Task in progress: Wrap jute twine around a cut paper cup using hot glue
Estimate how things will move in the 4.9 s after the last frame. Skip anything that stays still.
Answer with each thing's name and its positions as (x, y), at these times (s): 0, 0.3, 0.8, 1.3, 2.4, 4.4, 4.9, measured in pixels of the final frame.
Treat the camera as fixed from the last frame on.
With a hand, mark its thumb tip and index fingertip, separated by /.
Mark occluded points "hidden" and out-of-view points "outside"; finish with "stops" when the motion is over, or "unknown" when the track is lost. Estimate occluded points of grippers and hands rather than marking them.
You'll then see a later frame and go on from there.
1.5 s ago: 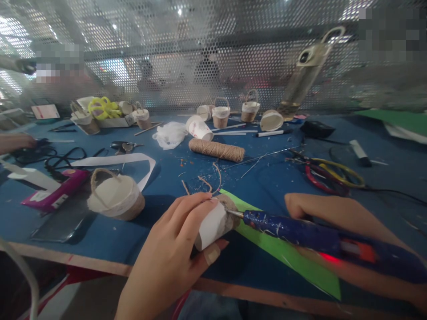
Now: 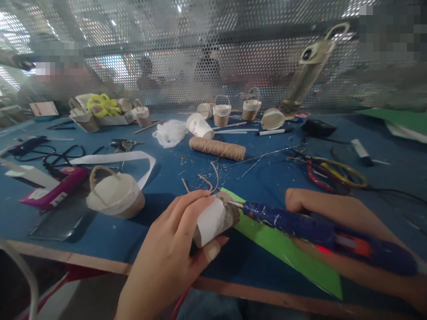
cut white paper cup: (214, 220) (214, 220) (216, 220) (229, 237) (226, 228) stops
blue hot glue gun: (323, 234) (323, 236) (317, 216) (286, 194) hidden (317, 209) (330, 213)
left hand: (221, 234)/(215, 201) (220, 233)/(215, 202) (215, 232)/(215, 205) (222, 250)/(227, 220) (221, 239)/(222, 211) (221, 240)/(221, 211) (223, 240)/(224, 212)
right hand: (287, 228)/(305, 235) (287, 228)/(304, 233) (284, 213)/(291, 217) (255, 206)/(257, 201) unknown

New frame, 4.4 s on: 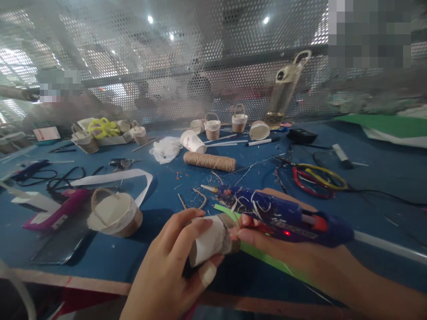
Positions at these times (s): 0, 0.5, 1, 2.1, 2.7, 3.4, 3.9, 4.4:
cut white paper cup: (212, 238) (212, 239) (208, 242) (210, 239) (205, 245) (207, 244) (207, 245) (210, 236)
blue hot glue gun: (284, 216) (291, 218) (290, 250) (302, 242) (289, 265) (292, 259) (278, 256) (287, 231)
left hand: (212, 251)/(209, 223) (213, 251)/(212, 224) (213, 251)/(210, 226) (211, 251)/(209, 224) (215, 251)/(211, 229) (222, 258)/(209, 222) (226, 264)/(207, 226) (213, 247)/(202, 213)
right hand: (236, 232)/(246, 221) (235, 226)/(246, 219) (238, 242)/(251, 249) (245, 236)/(255, 238) (247, 246)/(255, 256) (245, 239)/(261, 256) (244, 247)/(254, 252) (242, 222)/(258, 231)

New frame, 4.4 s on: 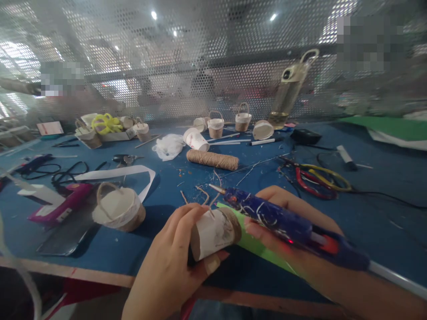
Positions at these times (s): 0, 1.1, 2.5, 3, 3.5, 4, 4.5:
cut white paper cup: (214, 232) (210, 228) (210, 228) (209, 228) (209, 229) (206, 225) (206, 225)
blue hot glue gun: (294, 228) hidden (310, 262) (310, 261) (310, 266) (303, 266) (282, 228)
left hand: (217, 244)/(207, 209) (213, 235)/(202, 207) (213, 235)/(202, 209) (215, 235)/(202, 209) (215, 235)/(204, 209) (210, 232)/(199, 207) (209, 232)/(199, 207)

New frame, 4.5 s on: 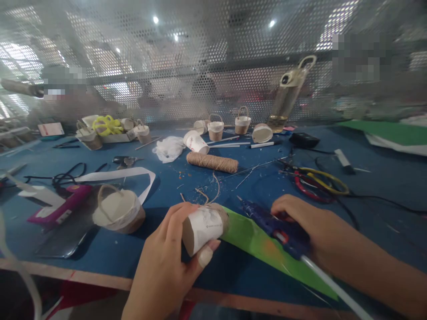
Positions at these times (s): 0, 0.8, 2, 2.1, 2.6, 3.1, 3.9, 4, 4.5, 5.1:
blue hot glue gun: (280, 231) (261, 219) stops
jute twine spool: (212, 163) (212, 163) (206, 150) stops
jute twine strand: (218, 188) (218, 188) (287, 221) (308, 231) (262, 225) (257, 264) (232, 229) (234, 227) (234, 218) (232, 226)
left hand: (208, 235)/(199, 210) (212, 242)/(204, 212) (214, 242)/(204, 211) (214, 242)/(204, 212) stops
right hand: (276, 224)/(270, 218) (228, 184)/(212, 182) unknown

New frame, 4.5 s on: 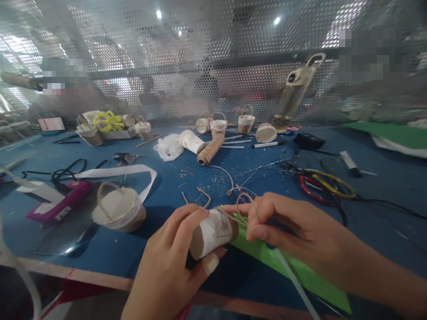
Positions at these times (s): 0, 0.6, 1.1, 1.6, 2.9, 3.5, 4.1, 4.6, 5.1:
jute twine strand: (241, 220) (239, 229) (237, 235) (234, 237) (230, 246) (237, 253) (246, 255) stops
right hand: (247, 230)/(260, 238) (245, 250)/(263, 258) (239, 260)/(256, 268) (233, 261)/(249, 272) (234, 250)/(235, 274) (243, 259)/(236, 274) (250, 263)/(239, 276) (248, 267)/(243, 278) (245, 273)/(239, 279)

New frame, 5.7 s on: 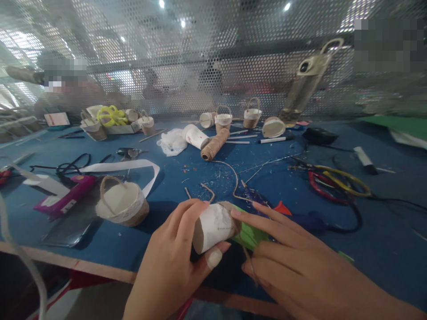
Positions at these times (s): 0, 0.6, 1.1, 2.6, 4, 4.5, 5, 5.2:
right hand: (250, 269)/(254, 286) (253, 268)/(251, 285) (254, 266)/(250, 283) (248, 269)/(244, 284) (255, 268)/(244, 284) (255, 267)/(249, 282) (251, 268)/(245, 284) (253, 268)/(247, 286)

